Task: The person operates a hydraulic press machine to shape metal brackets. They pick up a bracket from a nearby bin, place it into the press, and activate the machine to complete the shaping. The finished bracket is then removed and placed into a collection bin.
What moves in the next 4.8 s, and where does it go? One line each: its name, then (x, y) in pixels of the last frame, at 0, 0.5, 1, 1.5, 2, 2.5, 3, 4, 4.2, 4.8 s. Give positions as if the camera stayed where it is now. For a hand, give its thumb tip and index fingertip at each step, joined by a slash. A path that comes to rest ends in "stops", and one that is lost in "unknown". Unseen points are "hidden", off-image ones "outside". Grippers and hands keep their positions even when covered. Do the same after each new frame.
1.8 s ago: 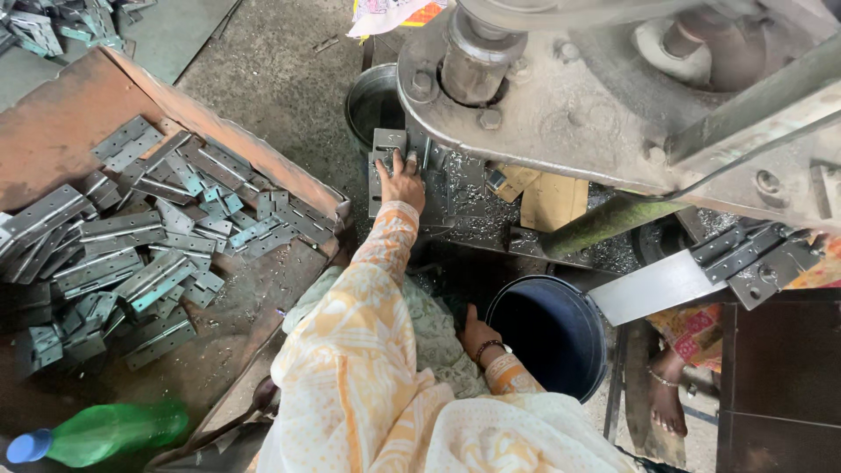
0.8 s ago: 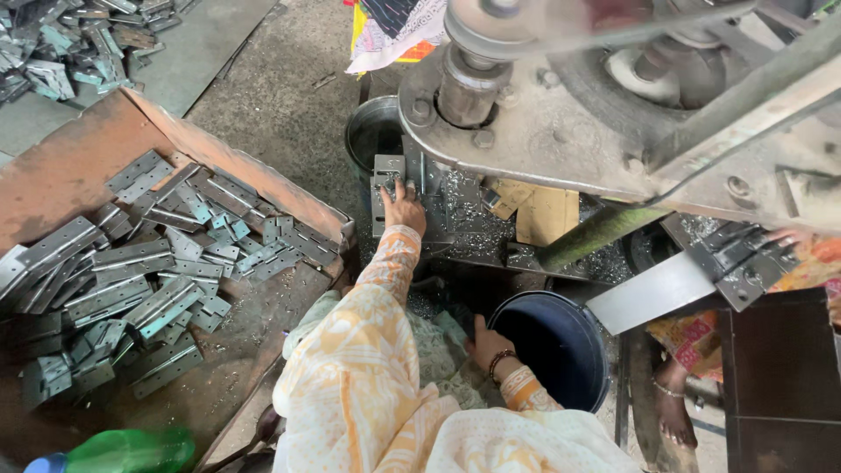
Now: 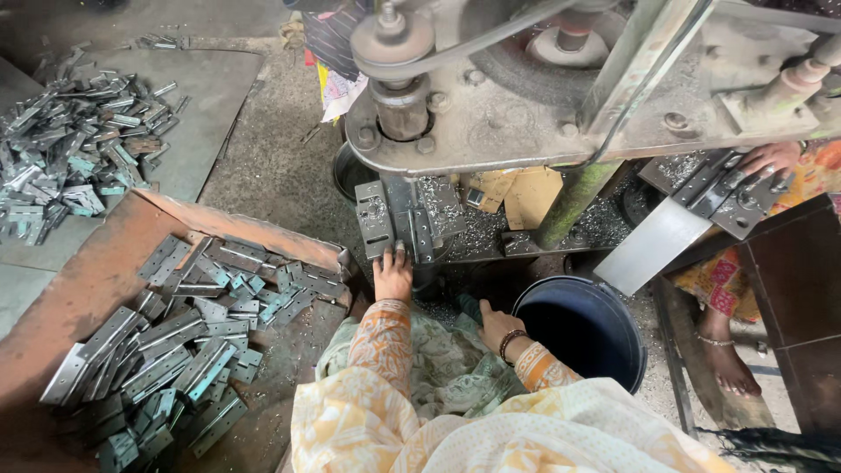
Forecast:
steel hinge bracket: (415, 236) (431, 237) (427, 231) (416, 224) (415, 218) (411, 207) (409, 203) (407, 192) stops
lever handle wrapped in dark green cloth: (470, 307) hidden hidden hidden (466, 316) (466, 318) (464, 307) (472, 326) (472, 321) (468, 303)
left hand: (408, 267)/(407, 255) (401, 256)/(399, 246) (388, 244)/(379, 220) (419, 255)/(415, 245) (421, 251)/(415, 246) (415, 234)/(408, 226) (414, 244)/(409, 231) (410, 234)/(406, 223) (413, 236)/(410, 225) (287, 313)/(267, 312)
right hand: (480, 329)/(485, 304) (465, 268)/(472, 253) (450, 252)/(447, 239) (461, 316)/(465, 275) (470, 329)/(475, 302) (468, 331)/(474, 303) (469, 324)/(474, 298) (471, 340)/(476, 306) (473, 336)/(477, 303) (474, 322)/(475, 294)

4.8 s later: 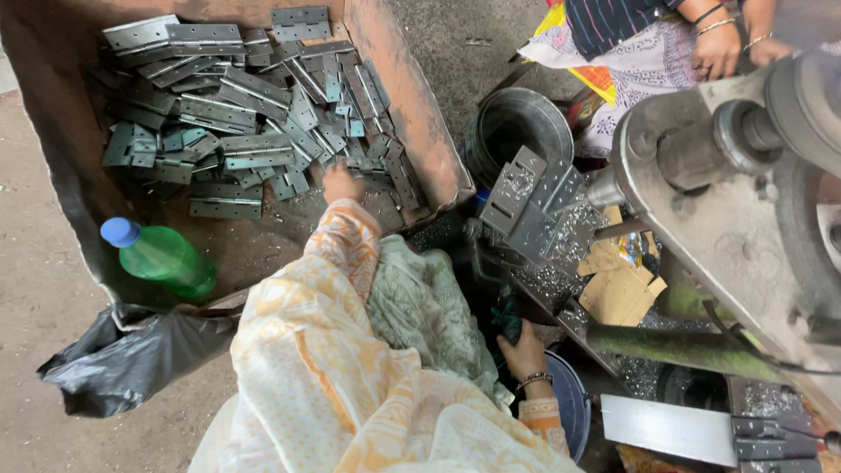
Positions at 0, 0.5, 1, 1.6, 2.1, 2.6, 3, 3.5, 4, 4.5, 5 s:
steel hinge bracket: (368, 177) (365, 174) (457, 200) (536, 230) (539, 228) (543, 218) (543, 214) (548, 209) (553, 192) (551, 185) (566, 183)
lever handle wrapped in dark green cloth: (507, 318) (504, 318) (500, 321) (499, 328) (500, 330) (488, 330) (496, 319) (488, 330) (486, 328) (492, 322) (488, 330)
left hand: (360, 176)/(344, 158) (358, 174)/(347, 171) (443, 210)/(455, 199) (507, 252)/(510, 236) (516, 260)/(509, 246) (515, 256)/(518, 237) (523, 245)/(519, 232) (520, 243)/(520, 230) (530, 229)/(529, 218) (531, 215)/(528, 203) (542, 213)/(537, 204)
right hand: (499, 337)/(520, 316) (497, 337)/(516, 320) (492, 337)/(512, 321) (489, 343)/(512, 324) (491, 342)/(514, 321) (475, 340)/(501, 319) (489, 336)/(511, 319) (479, 336)/(506, 319) (477, 333)/(502, 314) (487, 335)/(509, 316) (480, 339)/(504, 320)

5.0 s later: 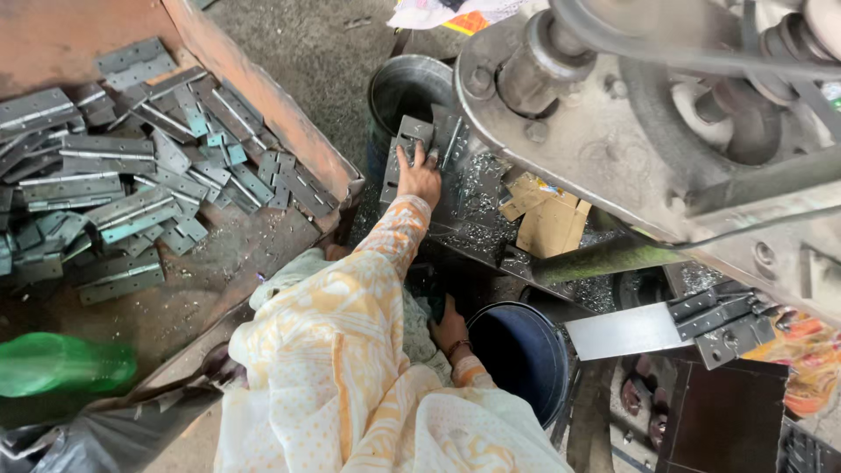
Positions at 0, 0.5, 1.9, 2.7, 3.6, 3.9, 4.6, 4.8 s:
steel hinge bracket: (451, 142) (432, 194) (448, 215) (442, 183) (437, 176) (440, 163) (440, 159) (443, 168)
left hand: (438, 178)/(433, 171) (421, 236)/(417, 227) (405, 196)/(405, 174) (436, 223)/(433, 210) (426, 221)/(422, 209) (429, 211)/(424, 201) stops
right hand: (430, 315)/(447, 289) (440, 307)/(455, 288) (476, 239)/(482, 233) (435, 315)/(455, 289) (430, 316)/(448, 289) (433, 316)/(449, 289) (434, 314)/(451, 285) (422, 320)/(440, 292)

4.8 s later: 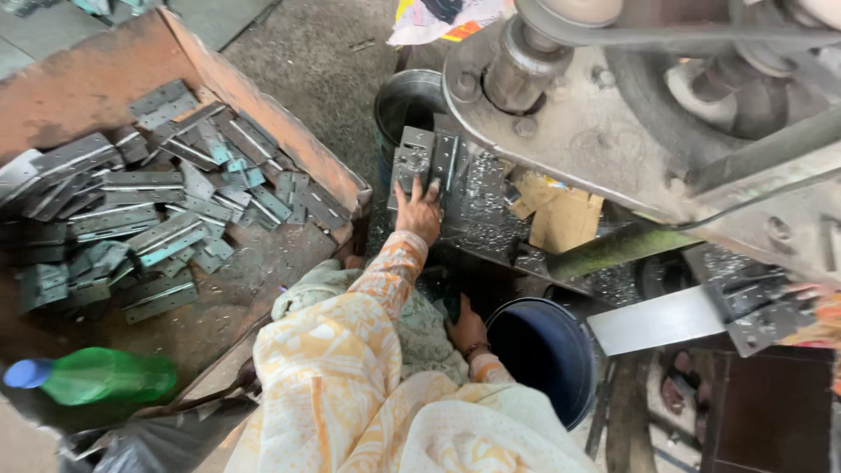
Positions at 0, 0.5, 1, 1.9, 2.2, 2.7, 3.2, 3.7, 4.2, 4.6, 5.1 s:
steel hinge bracket: (451, 163) (451, 143) stops
steel hinge bracket with teal tint: (325, 206) (325, 206) (325, 206) (313, 193) (311, 203) (416, 188) (448, 201) (449, 197) (444, 189) (446, 188) (448, 207)
lever handle wrapped in dark green cloth: (452, 305) (457, 293) (451, 303) (443, 284) (446, 284) (459, 299) (464, 297) (463, 295) (453, 307) (457, 304) hidden
left hand: (439, 205)/(434, 191) (439, 187)/(434, 175) (439, 190)/(438, 173) (322, 199)/(309, 197) (302, 202)/(281, 201) (429, 231)/(428, 206) (444, 238)/(448, 219) (443, 231)/(445, 219) (441, 230)/(443, 210) (442, 228)/(441, 212) (432, 241)/(439, 219)
right hand: (445, 313)/(461, 284) (458, 308)/(473, 279) (450, 314)/(467, 284) (456, 307)/(468, 279) (457, 307)/(469, 280) (458, 312)/(471, 284) (459, 311)/(473, 287) (460, 312)/(474, 285) (452, 323)/(467, 294) (452, 319)/(468, 289) (456, 255)/(474, 238)

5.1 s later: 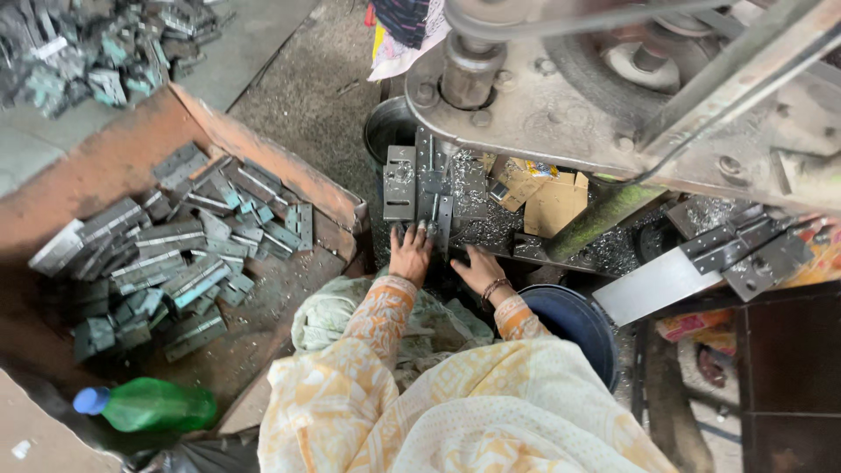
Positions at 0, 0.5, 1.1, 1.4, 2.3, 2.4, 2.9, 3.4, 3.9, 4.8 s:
steel hinge bracket with teal tint: (435, 218) (437, 225) (583, 329) (838, 414) outside outside (722, 412) (546, 272) (445, 227) (451, 190)
left hand: (425, 251)/(429, 231) (404, 259)/(394, 243) (396, 252)/(387, 239) (389, 240)/(383, 226) (388, 243)/(384, 233) (390, 246)/(385, 235) (392, 252)/(388, 242) (389, 255)/(383, 243) (415, 256)/(410, 242) (450, 218)/(443, 213)
right hand: (449, 261)/(464, 244) (443, 236)/(452, 232) (592, 354)/(586, 352) (791, 443)/(792, 441) outside outside (722, 428)/(707, 427) (569, 295)/(563, 305) (462, 245)/(461, 252) (476, 302)/(491, 271)

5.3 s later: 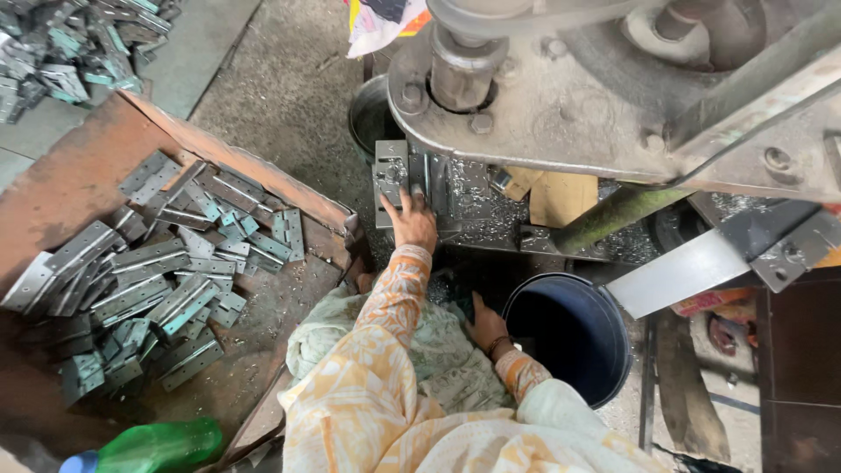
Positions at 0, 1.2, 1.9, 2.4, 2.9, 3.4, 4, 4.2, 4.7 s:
steel hinge bracket with teal tint: (427, 181) (426, 157) (429, 159) (426, 196) (425, 207) (445, 207) (429, 206) (431, 203) (430, 194)
lever handle wrapped in dark green cloth: (465, 306) (465, 281) (465, 305) (463, 282) (461, 287) hidden hidden hidden (466, 302)
left hand: (427, 217)/(423, 205) (422, 196)/(416, 187) (421, 189)/(420, 175) (421, 240)/(417, 230) (413, 235)/(414, 221) (410, 221)/(415, 215) (433, 247)/(424, 227) (433, 236)/(423, 221) (429, 233)/(424, 220)
right hand: (462, 318)/(473, 287) (467, 300)/(475, 267) (466, 320)/(476, 284) (466, 299)/(474, 278) (458, 305)/(471, 280) (475, 225)/(478, 216) (450, 240)/(442, 227) (456, 285)/(463, 255) (462, 319)/(476, 287)

